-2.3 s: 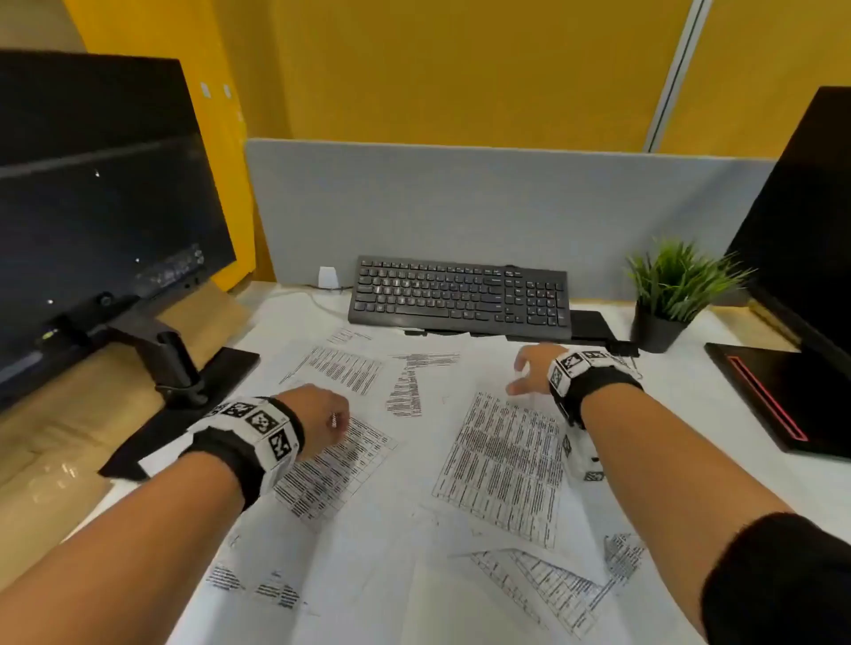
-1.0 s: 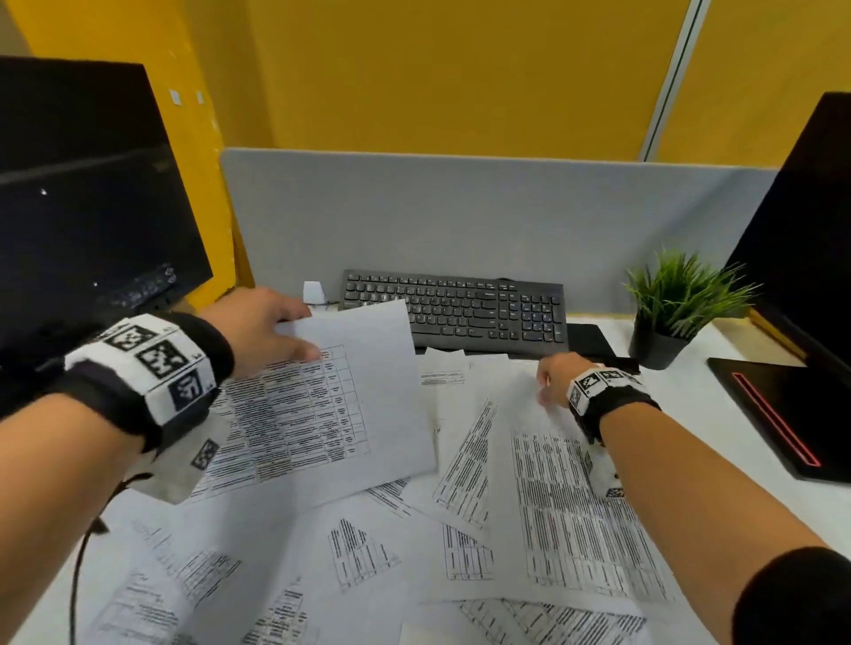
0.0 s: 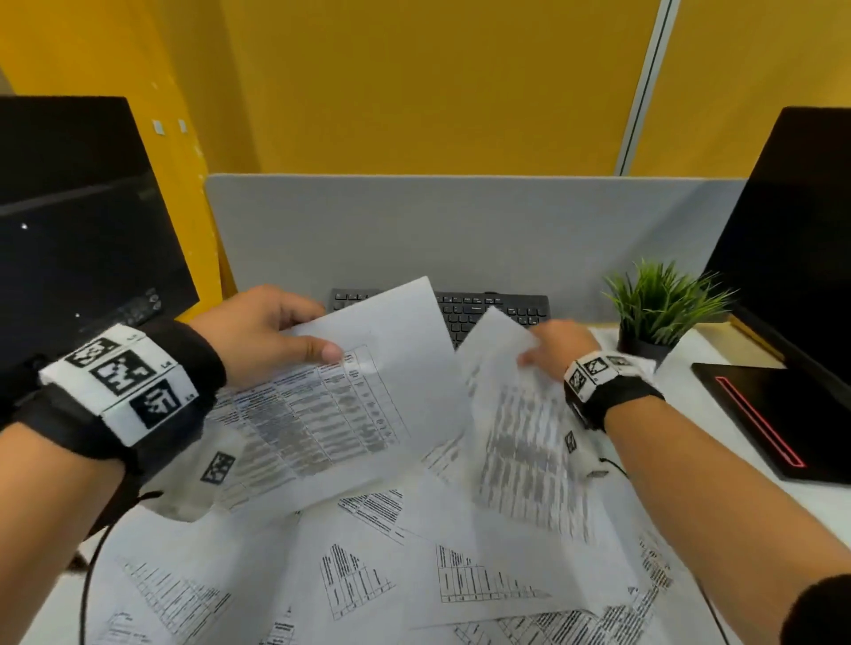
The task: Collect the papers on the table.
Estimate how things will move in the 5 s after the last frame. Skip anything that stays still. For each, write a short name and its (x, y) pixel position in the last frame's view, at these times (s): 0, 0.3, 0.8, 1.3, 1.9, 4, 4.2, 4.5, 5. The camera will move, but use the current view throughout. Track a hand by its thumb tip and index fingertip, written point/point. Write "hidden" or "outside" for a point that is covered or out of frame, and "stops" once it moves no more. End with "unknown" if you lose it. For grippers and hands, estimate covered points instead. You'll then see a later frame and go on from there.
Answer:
stack of printed papers: (339, 406) (436, 441) (433, 340) (421, 390) (430, 436) (138, 447) (180, 425) (231, 430) (254, 431)
printed paper sheet: (532, 452) (548, 365) hidden hidden hidden hidden hidden hidden hidden
printed paper sheet: hidden hidden hidden hidden hidden (362, 431) (409, 447) (472, 467) (492, 443)
left hand: (357, 352)/(345, 353) (421, 358)/(423, 342) (346, 299)/(330, 275) (340, 359)/(334, 337) (355, 426)/(304, 367) (65, 456)/(54, 461) (114, 433)/(103, 434) (155, 438)/(141, 427) (184, 432)/(178, 415)
right hand: (516, 359)/(527, 355) (476, 300)/(488, 323) (494, 355)/(514, 303) (499, 396)/(518, 367) (539, 408)/(543, 376) (390, 399)/(422, 369) unknown

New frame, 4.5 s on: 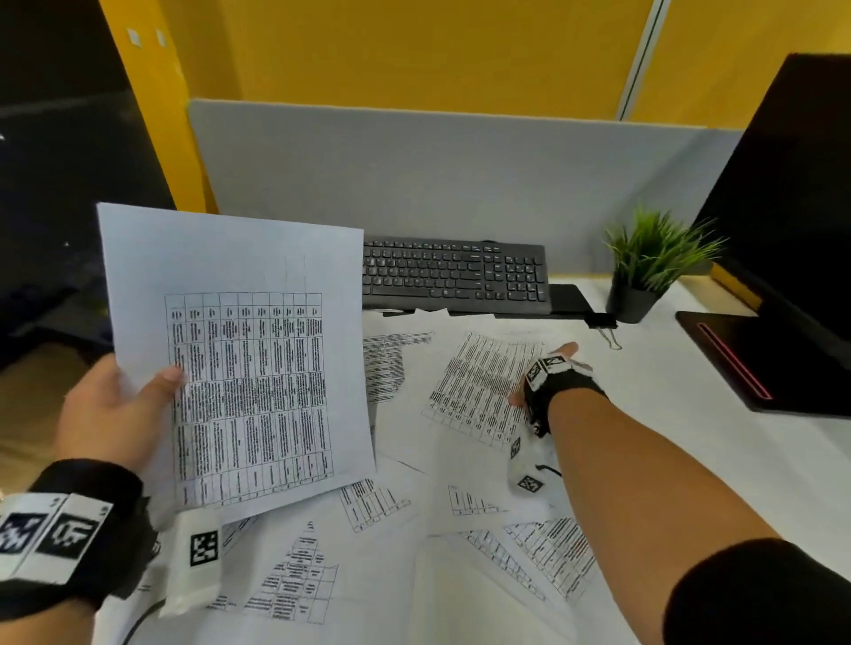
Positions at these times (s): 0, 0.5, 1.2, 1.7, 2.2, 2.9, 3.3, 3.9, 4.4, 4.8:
stack of printed papers: (242, 366) (270, 363) (374, 404) (300, 424) (248, 421) (216, 427) (204, 423) (204, 432) (190, 427) (182, 433)
printed paper sheet: (472, 406) (495, 381) hidden hidden hidden hidden hidden hidden hidden hidden
printed paper sheet: hidden (505, 492) (494, 462) (486, 441) (498, 437) (442, 390) (428, 395) (428, 390) (417, 385) (412, 385)
left hand: (169, 369)/(149, 361) (202, 361)/(192, 347) (303, 359)/(317, 362) (238, 414)/(218, 397) (187, 412)/(166, 396) (153, 418)/(131, 403) (135, 418)/(116, 403) (129, 421)/(109, 403) (119, 423)/(99, 407) (107, 428)/(91, 415)
right hand: (520, 387)/(547, 349) (545, 331)/(579, 300) (435, 351)/(444, 323) (475, 393)/(525, 345) (501, 401)/(552, 368) (442, 377)/(422, 346) (403, 376)/(382, 322) (402, 370)/(378, 309) (396, 364)/(370, 307) (387, 365)/(381, 312)

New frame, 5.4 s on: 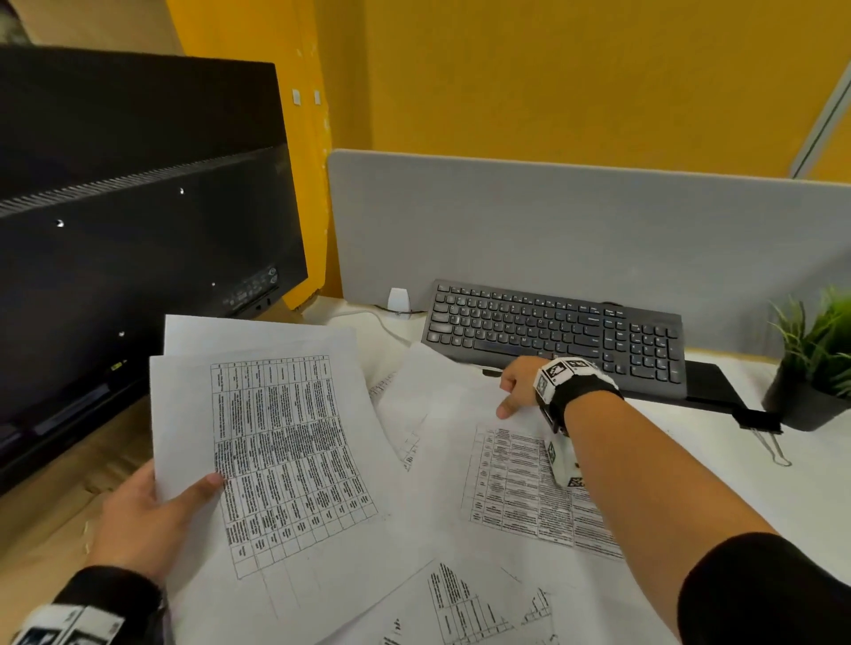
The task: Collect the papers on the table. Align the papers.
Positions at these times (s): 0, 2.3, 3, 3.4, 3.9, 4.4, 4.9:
stack of printed papers: (286, 479) (249, 480) (249, 481) (348, 424) (501, 495) (477, 363) (559, 428)
few printed paper sheets: hidden (458, 473) (496, 410) (523, 394) (555, 485) hidden hidden
left hand: (220, 467)/(207, 446) (193, 474)/(181, 467) (183, 473)/(171, 448) (311, 411)/(301, 377) (483, 489)/(447, 452) (397, 408)/(369, 366) (448, 396)/(439, 353)
right hand: (495, 414)/(511, 394) (418, 405)/(388, 383) (485, 326)/(471, 304) (514, 277)/(514, 244) (513, 342)/(557, 307) (604, 395)/(629, 333) (686, 423)/(702, 374)

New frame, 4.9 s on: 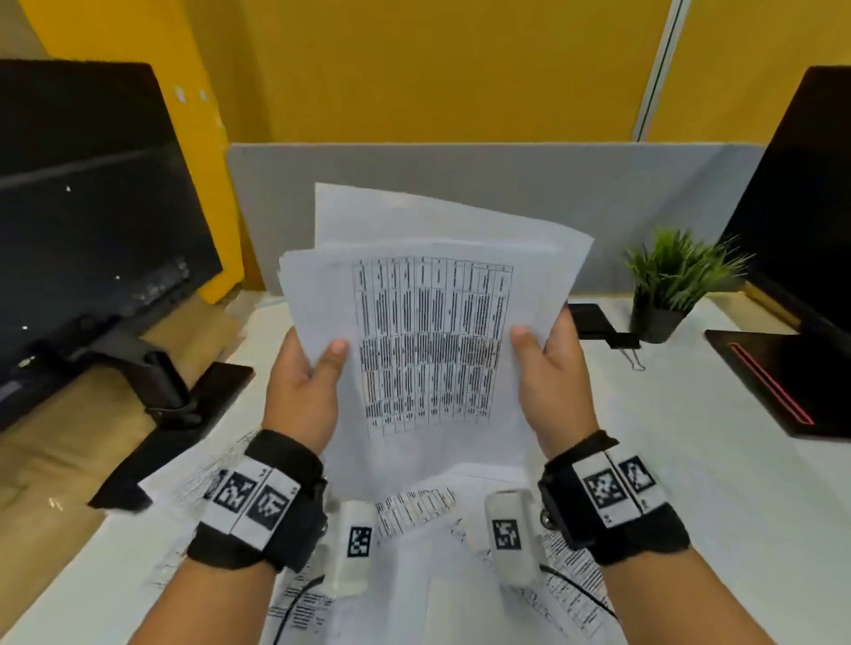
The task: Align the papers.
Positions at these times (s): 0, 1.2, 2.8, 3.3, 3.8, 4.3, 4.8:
stack of printed papers: (428, 346) (444, 276) (529, 377) (618, 405) (744, 444) stops
stack of printed papers: hidden hidden hidden (485, 398) (485, 398) (494, 398) (509, 357)
left hand: (339, 335)/(329, 303) (355, 364)/(332, 322) (377, 391)/(375, 367) unknown
right hand: (517, 325)/(523, 287) (546, 387)/(537, 374) (616, 375)/(615, 343) unknown

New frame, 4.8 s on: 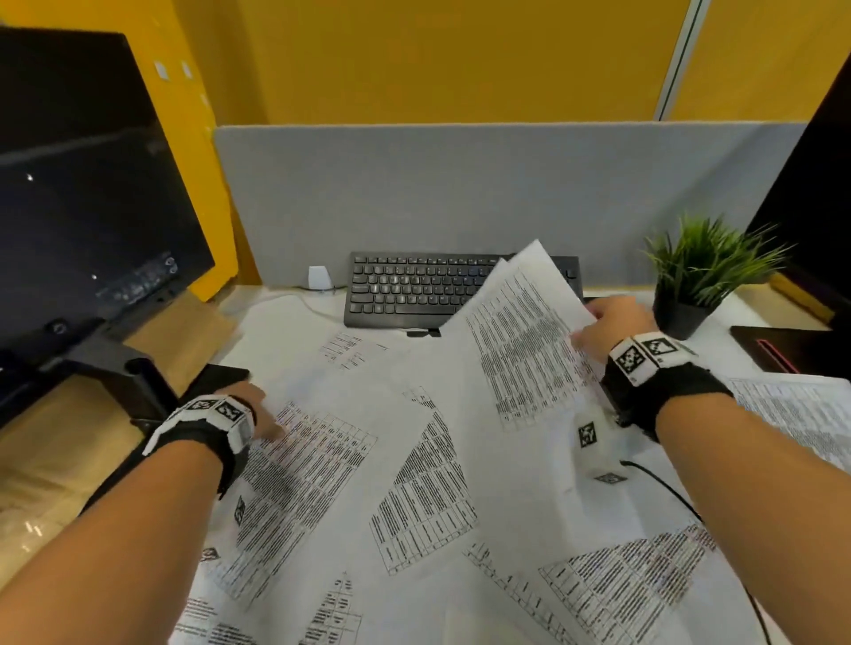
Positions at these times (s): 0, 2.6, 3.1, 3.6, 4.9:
stack of printed papers: (525, 359) hidden (188, 426) (372, 410) (403, 314)
few printed paper sheets: hidden (378, 466) (433, 352) hidden hidden
right hand: (576, 337)/(576, 326) (437, 422)/(462, 402) (466, 318)/(467, 303) (446, 363)/(447, 354) (506, 431)/(526, 406)

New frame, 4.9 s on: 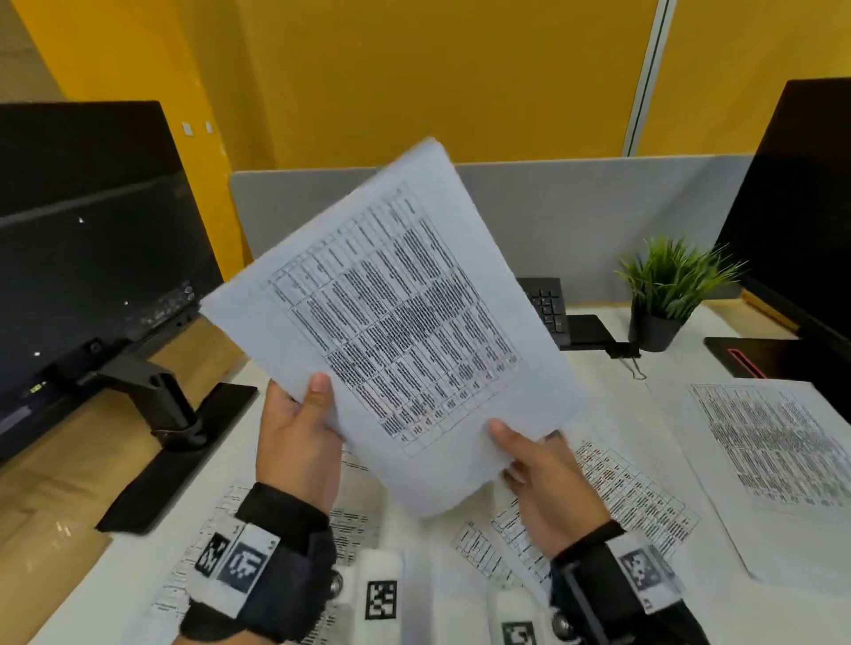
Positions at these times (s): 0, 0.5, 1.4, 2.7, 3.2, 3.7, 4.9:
stack of printed papers: (392, 326) (453, 447) (437, 399) (187, 407) (177, 420) (165, 427) (173, 431)
few printed paper sheets: (618, 505) (618, 505) (618, 505) (582, 548) (572, 547) (485, 501) (471, 500)
left hand: (331, 372)/(325, 341) (351, 425)/(342, 401) (387, 428)/(366, 403) (133, 443)/(108, 428) (119, 464)/(99, 448) (113, 450)/(108, 460) (115, 467)/(85, 459)
right hand: (482, 423)/(507, 408) (556, 408)/(571, 366) (499, 425)/(511, 383) (516, 513)/(460, 463) (512, 503)/(465, 454) (446, 439)/(453, 391) (451, 439)/(467, 418)

